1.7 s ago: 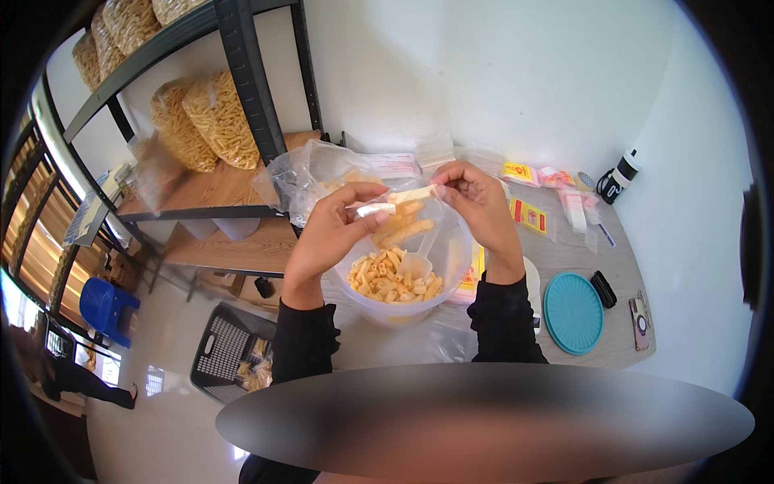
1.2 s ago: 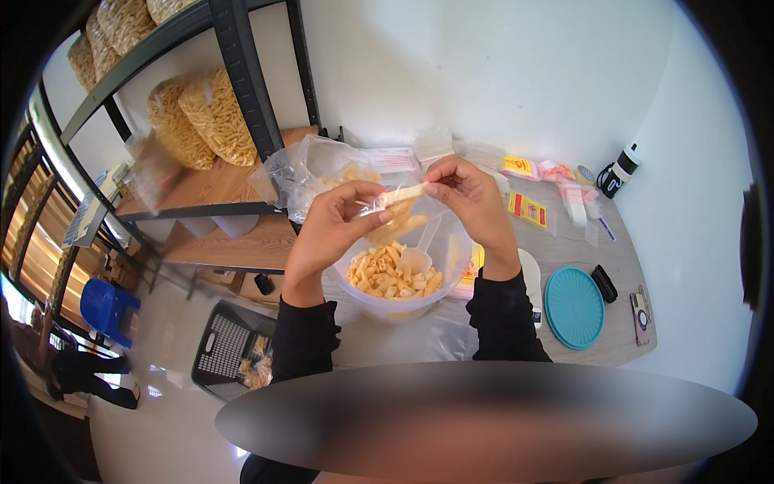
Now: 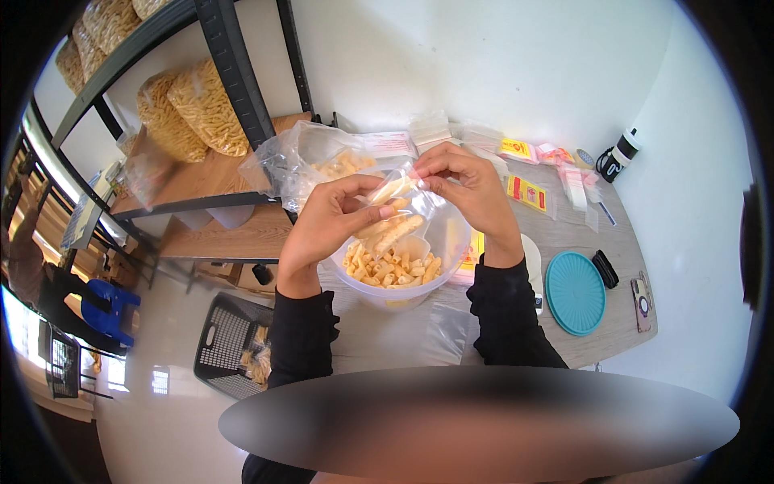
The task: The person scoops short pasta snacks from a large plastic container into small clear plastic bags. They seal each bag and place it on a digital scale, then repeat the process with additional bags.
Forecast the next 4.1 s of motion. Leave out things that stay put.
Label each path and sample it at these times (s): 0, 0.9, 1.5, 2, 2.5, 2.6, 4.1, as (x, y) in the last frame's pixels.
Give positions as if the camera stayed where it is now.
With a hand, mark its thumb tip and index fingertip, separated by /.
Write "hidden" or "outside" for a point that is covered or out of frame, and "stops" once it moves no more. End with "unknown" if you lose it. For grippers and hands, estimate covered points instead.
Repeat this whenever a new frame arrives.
small clear zip bag with pasta snacks: (389, 218) (332, 180) (329, 185) (351, 184) (351, 178) (358, 178) (370, 175)
translucent plastic scoop: (412, 248) (412, 248) (413, 248) (396, 234) (423, 196) (425, 198) (390, 249)
long pale pasta snack piece: (392, 189) (399, 209) hidden hidden hidden hidden hidden
left hand: (389, 214)/(386, 190) (319, 178)/(315, 161) (317, 182)/(312, 163) (338, 174)/(331, 154) (372, 196)/(344, 143) (369, 197)/(351, 154) (373, 179)/(353, 149)
right hand: (421, 186)/(417, 176) (416, 200)/(412, 194) (431, 236)/(424, 234) (425, 227)/(411, 217) (468, 196)/(454, 180) (471, 197)/(455, 180) (402, 254)/(390, 247)

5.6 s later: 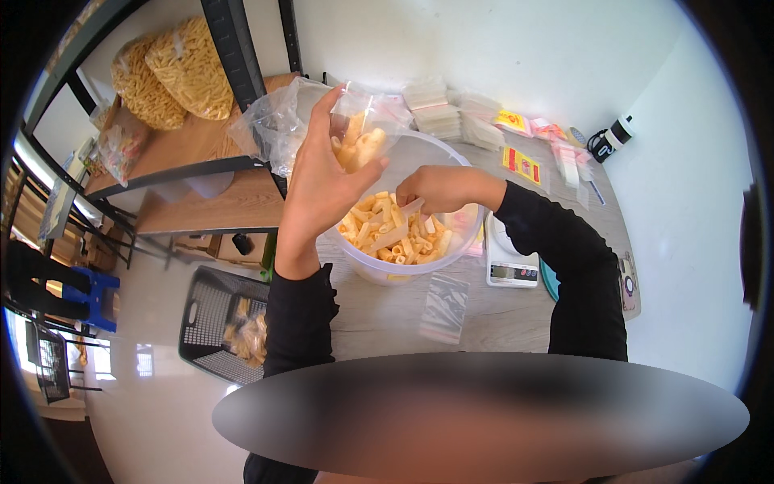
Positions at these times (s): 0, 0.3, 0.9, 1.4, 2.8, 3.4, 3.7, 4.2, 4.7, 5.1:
small clear zip bag with pasta snacks: (362, 138) (361, 140) (357, 139) (356, 139) (382, 141) (385, 141) (396, 150) stops
translucent plastic scoop: (394, 230) (396, 228) (400, 222) (427, 159) (420, 87) (419, 171) (405, 229) stops
left hand: (384, 161)/(340, 92) (383, 160)/(341, 93) (381, 159)/(341, 92) (369, 162)/(342, 94) (392, 173)/(366, 109) (399, 175)/(371, 114) (408, 184)/(390, 138) (405, 186)/(382, 155) (410, 189)/(388, 147) (409, 189)/(389, 147)
right hand: (424, 217)/(404, 207) (422, 214)/(385, 194) (427, 200)/(399, 187) (475, 156)/(455, 136) (487, 60)/(460, 59) (458, 165)/(443, 148) (427, 120)/(423, 114) (400, 134)/(402, 122) (410, 130)/(407, 116) (407, 133)/(404, 121)

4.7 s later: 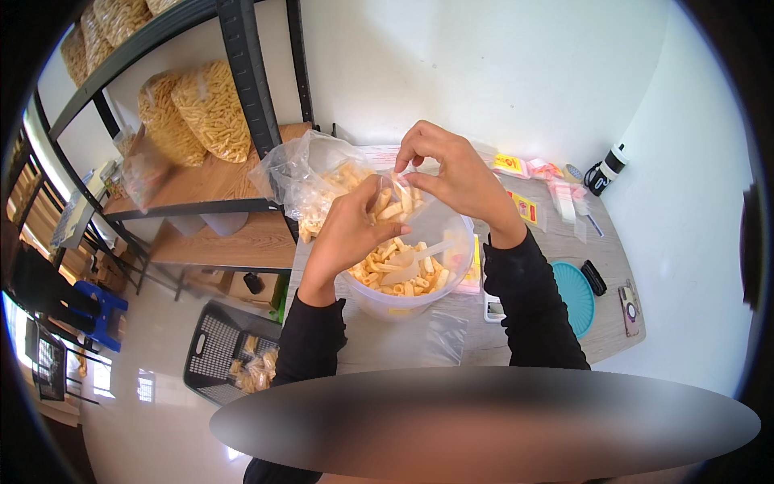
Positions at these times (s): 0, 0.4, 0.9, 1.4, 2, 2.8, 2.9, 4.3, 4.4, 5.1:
small clear zip bag with pasta snacks: (395, 200) (395, 200) (390, 195) (392, 194) (388, 197) (397, 231) (398, 232) (397, 232) (398, 233) (388, 219)
left hand: (408, 231)/(388, 195) (407, 231)/(389, 195) (407, 219)/(388, 182) (401, 216)/(385, 191) (403, 215)/(391, 182) (398, 226)/(397, 212) (398, 226)/(398, 212) (406, 212)/(405, 202) (404, 213)/(405, 203) (387, 198)/(389, 194)
right hand: (405, 179)/(403, 166) (403, 181)/(401, 171) (407, 157)/(410, 151) (406, 153)/(408, 151) (411, 188)/(405, 177) (411, 219)/(395, 208) (410, 220)/(394, 210) (410, 212)/(398, 201) (407, 215)/(394, 204) (411, 199)/(414, 194)

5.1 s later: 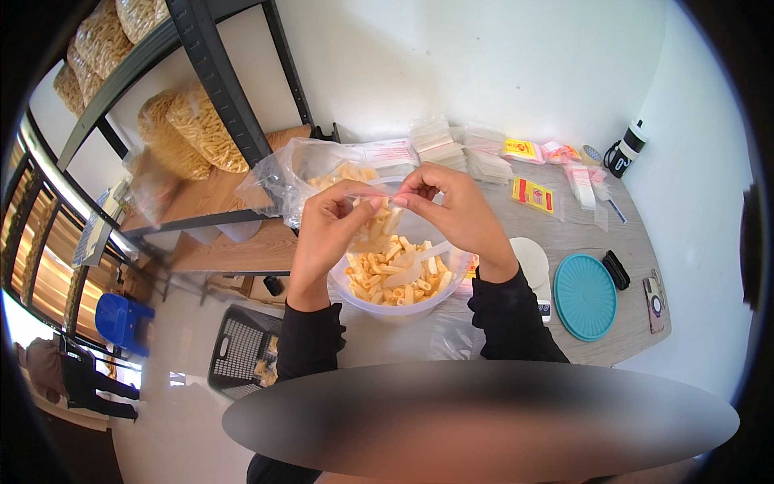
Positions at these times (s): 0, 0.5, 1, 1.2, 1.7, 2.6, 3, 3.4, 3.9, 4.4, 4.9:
left hand: (375, 202)/(378, 197) (372, 196)/(375, 194) (372, 199)/(375, 190) (372, 197)/(371, 187) (373, 192)/(370, 190) (371, 190)/(371, 187) (373, 191)/(372, 192) (374, 192)/(373, 193) (378, 196)/(377, 196) (373, 195)/(369, 184) (372, 196)/(371, 192)

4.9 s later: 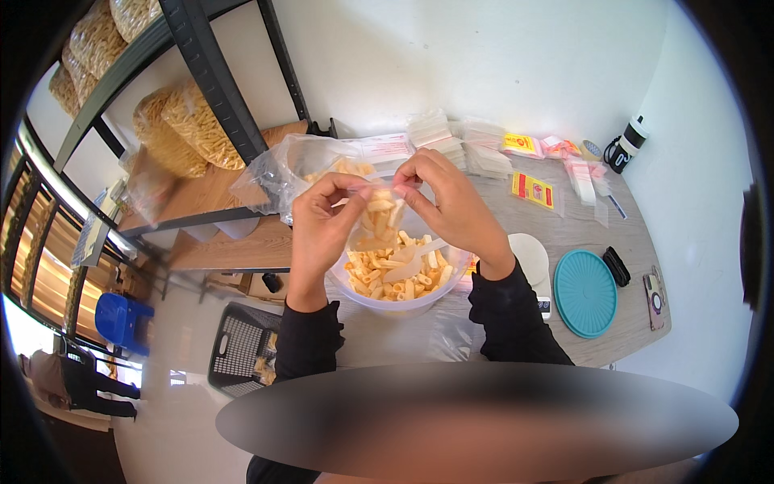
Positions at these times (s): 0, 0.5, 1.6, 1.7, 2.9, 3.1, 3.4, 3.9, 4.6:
small clear zip bag with pasta snacks: (380, 217) (381, 222) (374, 217) (375, 217) (385, 226) (387, 217) (384, 198) (278, 250) hidden
left hand: (369, 192)/(367, 188) (373, 193)/(373, 190) (357, 183)/(359, 189) (356, 183)/(358, 189) (376, 195)/(376, 193) (385, 197)/(379, 174) (385, 209)/(366, 173) (269, 266)/(249, 240) (258, 334)/(254, 326)
right hand: (399, 190)/(405, 183) (393, 195)/(401, 188) (400, 194)/(405, 187) (401, 193)/(404, 186) (392, 195)/(397, 189) (397, 184)/(403, 179) (409, 183)/(416, 178) (463, 160)/(462, 147) (487, 220)/(480, 208)

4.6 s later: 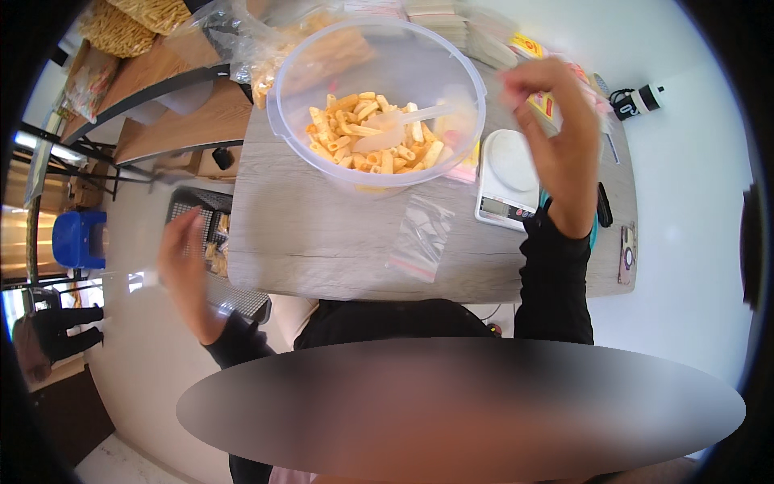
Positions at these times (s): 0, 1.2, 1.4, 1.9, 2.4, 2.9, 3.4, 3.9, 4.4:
small empty clear zip bag: (421, 237) (433, 228) (440, 209) (445, 196) (433, 203) (442, 206) (442, 213) (437, 219) (439, 219)
left hand: (199, 223)/(194, 214) (413, 245)/(412, 236) (431, 206)/(429, 202) (441, 200)/(446, 185) (427, 202)/(431, 194) (430, 207)/(440, 194) (434, 207)/(440, 203) (438, 219)/(430, 211) (434, 210)/(436, 200)
right hand: (510, 102)/(506, 85) (444, 190)/(444, 180) (450, 194)/(448, 185) (456, 194)/(454, 183) (442, 227)/(440, 183) (454, 208)/(444, 177) (458, 190)/(447, 189) (452, 220)/(451, 204) (453, 219)/(461, 202)

